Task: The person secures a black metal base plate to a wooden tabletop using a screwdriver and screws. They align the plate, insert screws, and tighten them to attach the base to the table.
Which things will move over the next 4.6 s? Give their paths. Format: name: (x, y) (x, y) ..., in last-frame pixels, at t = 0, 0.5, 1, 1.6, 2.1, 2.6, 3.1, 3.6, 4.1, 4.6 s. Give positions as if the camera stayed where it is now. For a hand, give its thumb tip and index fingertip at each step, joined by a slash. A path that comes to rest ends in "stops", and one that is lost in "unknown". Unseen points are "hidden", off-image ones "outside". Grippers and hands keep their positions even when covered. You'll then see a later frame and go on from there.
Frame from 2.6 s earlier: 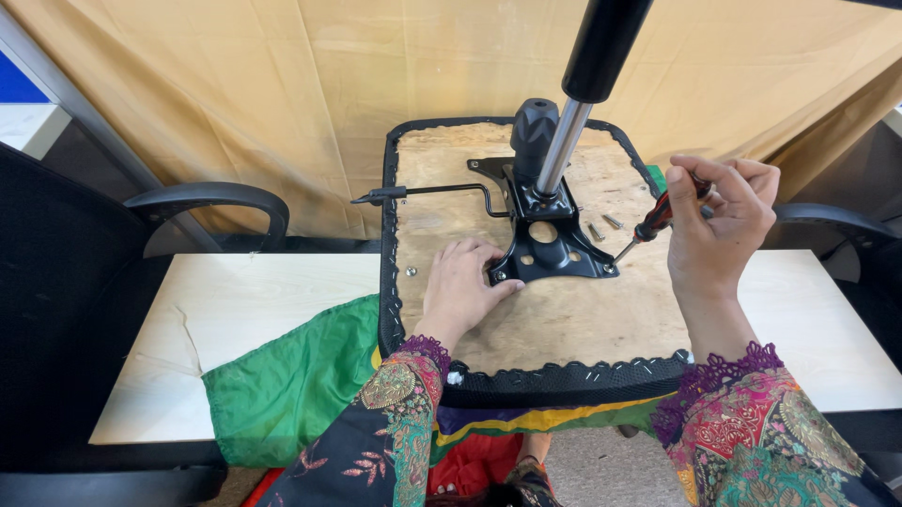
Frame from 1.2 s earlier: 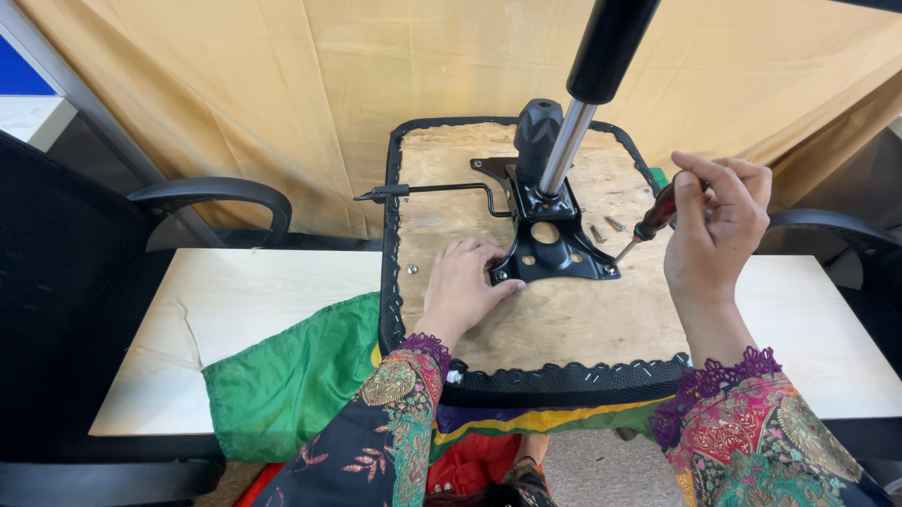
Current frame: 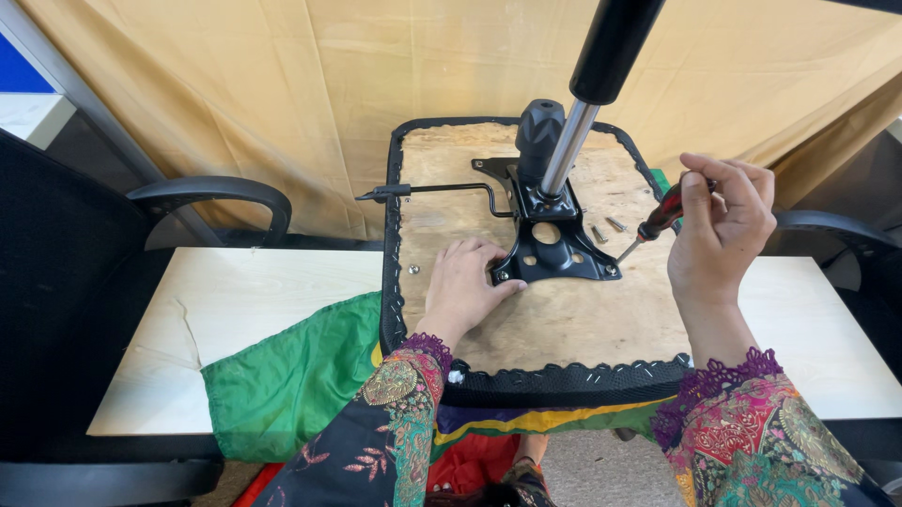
right hand: (694, 173)/(687, 162) (680, 171)/(677, 165) (687, 172)/(688, 168) (685, 173)/(679, 170) (709, 177)/(689, 169) (689, 173)/(685, 163) (670, 176)/(671, 167) (680, 173)/(683, 167) (693, 181)/(681, 171) (707, 177)/(690, 166)

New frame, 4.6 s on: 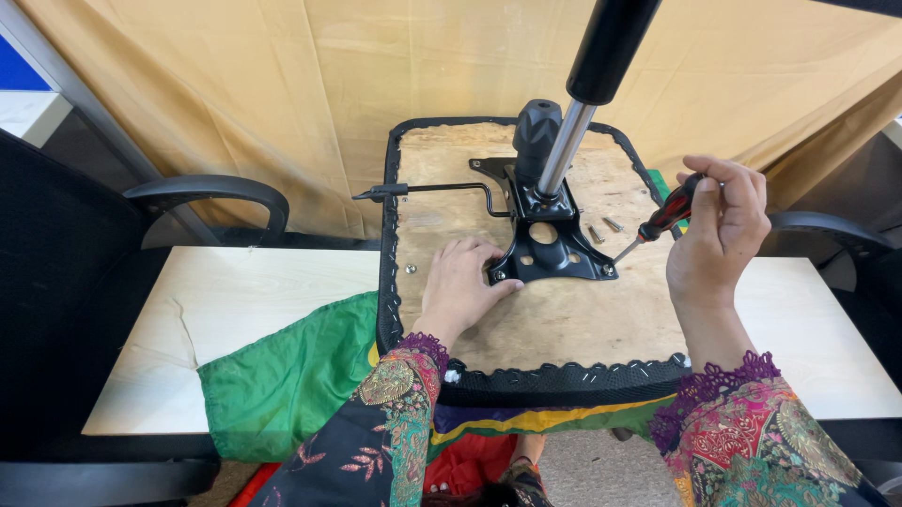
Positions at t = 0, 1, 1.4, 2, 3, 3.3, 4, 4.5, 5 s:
right hand: (705, 178)/(688, 167) (672, 179)/(674, 164) (676, 181)/(673, 167) (682, 178)/(676, 167) (688, 177)/(684, 160) (686, 181)/(684, 166) (678, 182)/(685, 175) (699, 188)/(682, 168) (690, 183)/(679, 165)

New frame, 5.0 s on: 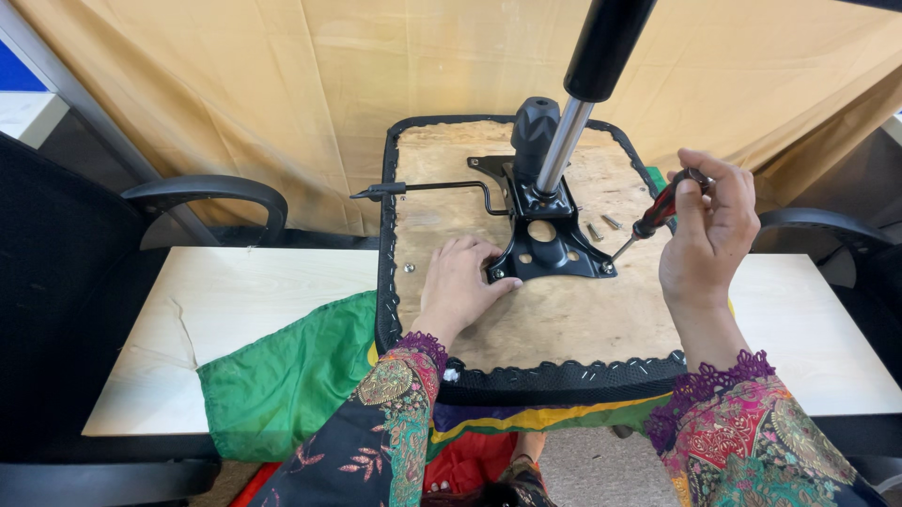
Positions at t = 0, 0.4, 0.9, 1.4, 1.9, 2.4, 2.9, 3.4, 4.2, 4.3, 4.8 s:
red and black screwdriver: (655, 215) (650, 219) (751, 196) (684, 230) (648, 237) (648, 233) stops
right hand: (689, 179)/(678, 161) (661, 178)/(670, 166) (808, 170)/(836, 149) (708, 243)/(727, 247) (656, 271)/(663, 263) (629, 257)/(635, 254) (607, 267)/(614, 260) (610, 271)/(606, 258) (608, 267)/(620, 252) stops

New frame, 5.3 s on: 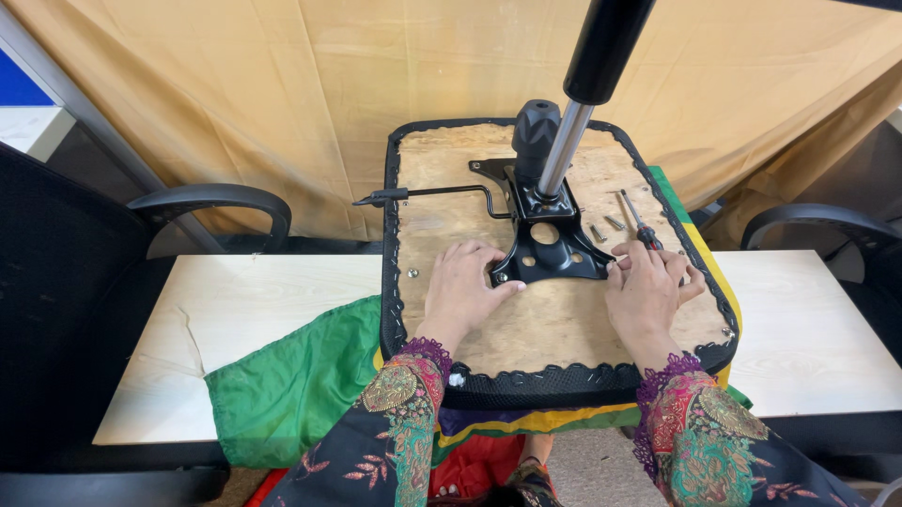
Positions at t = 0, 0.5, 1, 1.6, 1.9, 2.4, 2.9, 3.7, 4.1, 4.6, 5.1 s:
red and black screwdriver: (645, 234) (645, 234) (645, 234) (645, 234) (645, 234) (645, 234) (650, 242) (564, 216) (512, 232) (503, 232) (497, 212)
silver screw: (619, 261) (623, 259) (628, 257) (626, 236) (609, 234) (610, 230) (610, 230) (610, 230) hidden hidden hidden
right hand: (614, 271)/(616, 256) (605, 269)/(611, 264) (630, 255)/(626, 246) (632, 234)/(636, 231) (616, 232)/(616, 224) (662, 230)/(671, 223) (662, 260)/(682, 252) (631, 178)/(666, 167) (552, 197)/(584, 162) (543, 204)/(569, 165) (524, 208)/(544, 142)

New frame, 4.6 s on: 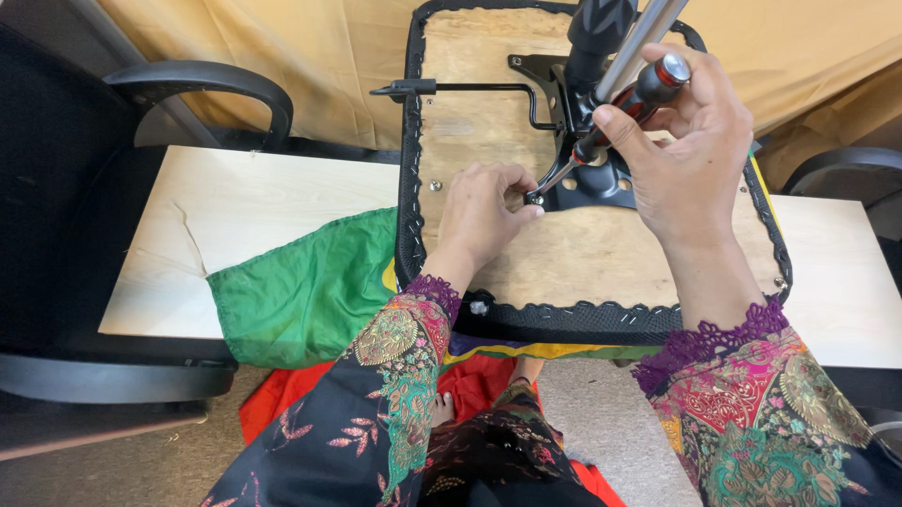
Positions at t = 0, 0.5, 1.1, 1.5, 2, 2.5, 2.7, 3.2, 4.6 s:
red and black screwdriver: (606, 132) (595, 105) (587, 101) (603, 97) (611, 107) (626, 113) (626, 118) (619, 117) (593, 121)
right hand: (600, 115)/(643, 63) (576, 118)/(621, 24) (577, 81)/(596, 33) (602, 82)/(598, 38) (615, 71)/(592, 48) (616, 76)/(606, 50) (615, 80)/(601, 59) (623, 73)/(594, 54) (579, 79)/(579, 61)

